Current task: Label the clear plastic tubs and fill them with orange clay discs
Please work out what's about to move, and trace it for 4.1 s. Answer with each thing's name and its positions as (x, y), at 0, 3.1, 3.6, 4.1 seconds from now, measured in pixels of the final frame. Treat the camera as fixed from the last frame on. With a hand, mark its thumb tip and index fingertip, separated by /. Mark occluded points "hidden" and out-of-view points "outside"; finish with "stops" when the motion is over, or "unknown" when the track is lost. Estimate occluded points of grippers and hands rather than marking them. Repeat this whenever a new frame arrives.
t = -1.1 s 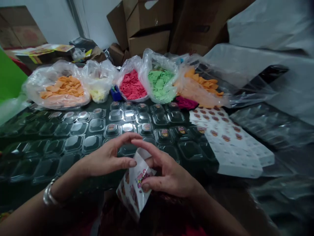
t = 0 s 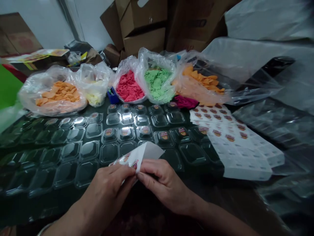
white sheet of burger stickers: (137, 157) hidden hidden (119, 160)

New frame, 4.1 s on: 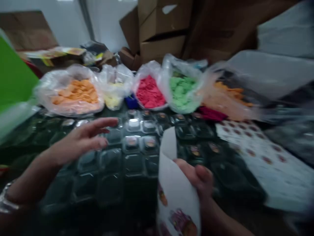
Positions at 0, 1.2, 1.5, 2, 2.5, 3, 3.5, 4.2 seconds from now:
white sheet of burger stickers: (177, 193) (206, 198) (177, 188) (180, 179) (187, 175) (190, 174) (190, 172) (190, 170)
burger logo sticker: hidden outside (180, 222) (179, 208) (173, 197) (175, 196) (177, 195) (177, 186)
left hand: (108, 133)/(112, 119) outside (174, 229)/(177, 213) (181, 219)/(184, 218) (174, 210)/(177, 206) (179, 204)/(179, 202) (179, 201)/(179, 198) (174, 189)/(176, 189)
right hand: (212, 172)/(203, 198) outside/(211, 215) (194, 217)/(175, 193) (193, 215)/(177, 200) (188, 209)/(175, 194) (192, 203)/(176, 189) (191, 200)/(177, 187) (196, 195)/(178, 180)

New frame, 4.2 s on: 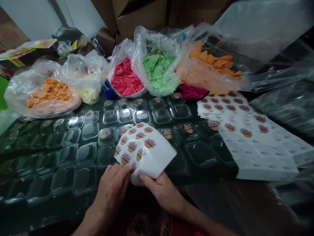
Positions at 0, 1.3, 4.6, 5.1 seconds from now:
burger logo sticker: (133, 167) hidden (9, 168) hidden
left hand: (127, 171)/(133, 169) (125, 171)/(129, 172) (2, 164)/(1, 165) (10, 165)/(4, 167)
right hand: (139, 173)/(132, 162) (144, 170)/(142, 162) unknown

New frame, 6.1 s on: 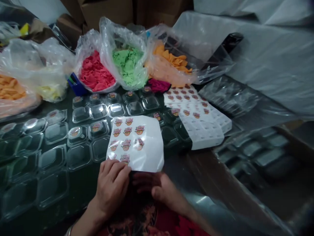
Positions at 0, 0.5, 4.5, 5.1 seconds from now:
white sheet of burger stickers: (136, 144) (133, 145) (126, 142) (144, 147)
burger logo sticker: (125, 159) (118, 163) hidden hidden
burger logo sticker: hidden hidden (103, 158) (124, 169)
left hand: (126, 169)/(130, 169) (120, 172)/(121, 171) unknown
right hand: (152, 179)/(141, 161) (126, 167)/(120, 166) (125, 161)/(124, 172) (128, 168)/(134, 183)

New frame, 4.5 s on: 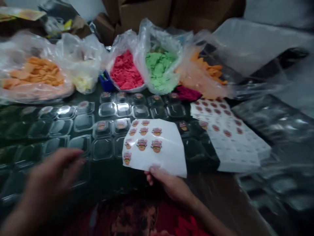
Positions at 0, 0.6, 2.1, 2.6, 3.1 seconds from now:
white sheet of burger stickers: (153, 147) (174, 158) (198, 170) (198, 169) (181, 152)
burger logo sticker: (128, 158) (150, 175) (153, 178) (157, 184) (149, 170)
right hand: (153, 168)/(147, 177) (157, 176)/(159, 192) unknown

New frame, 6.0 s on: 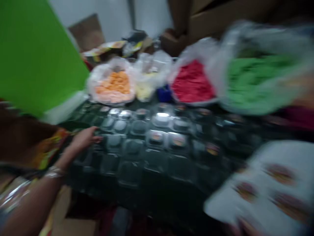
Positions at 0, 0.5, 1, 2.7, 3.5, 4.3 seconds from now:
white sheet of burger stickers: hidden outside outside hidden hidden (311, 218)
burger logo sticker: hidden outside outside (212, 199) (113, 139) hidden
left hand: (102, 139)/(97, 136) outside outside (199, 185)/(198, 194) (112, 135)/(111, 137) unknown

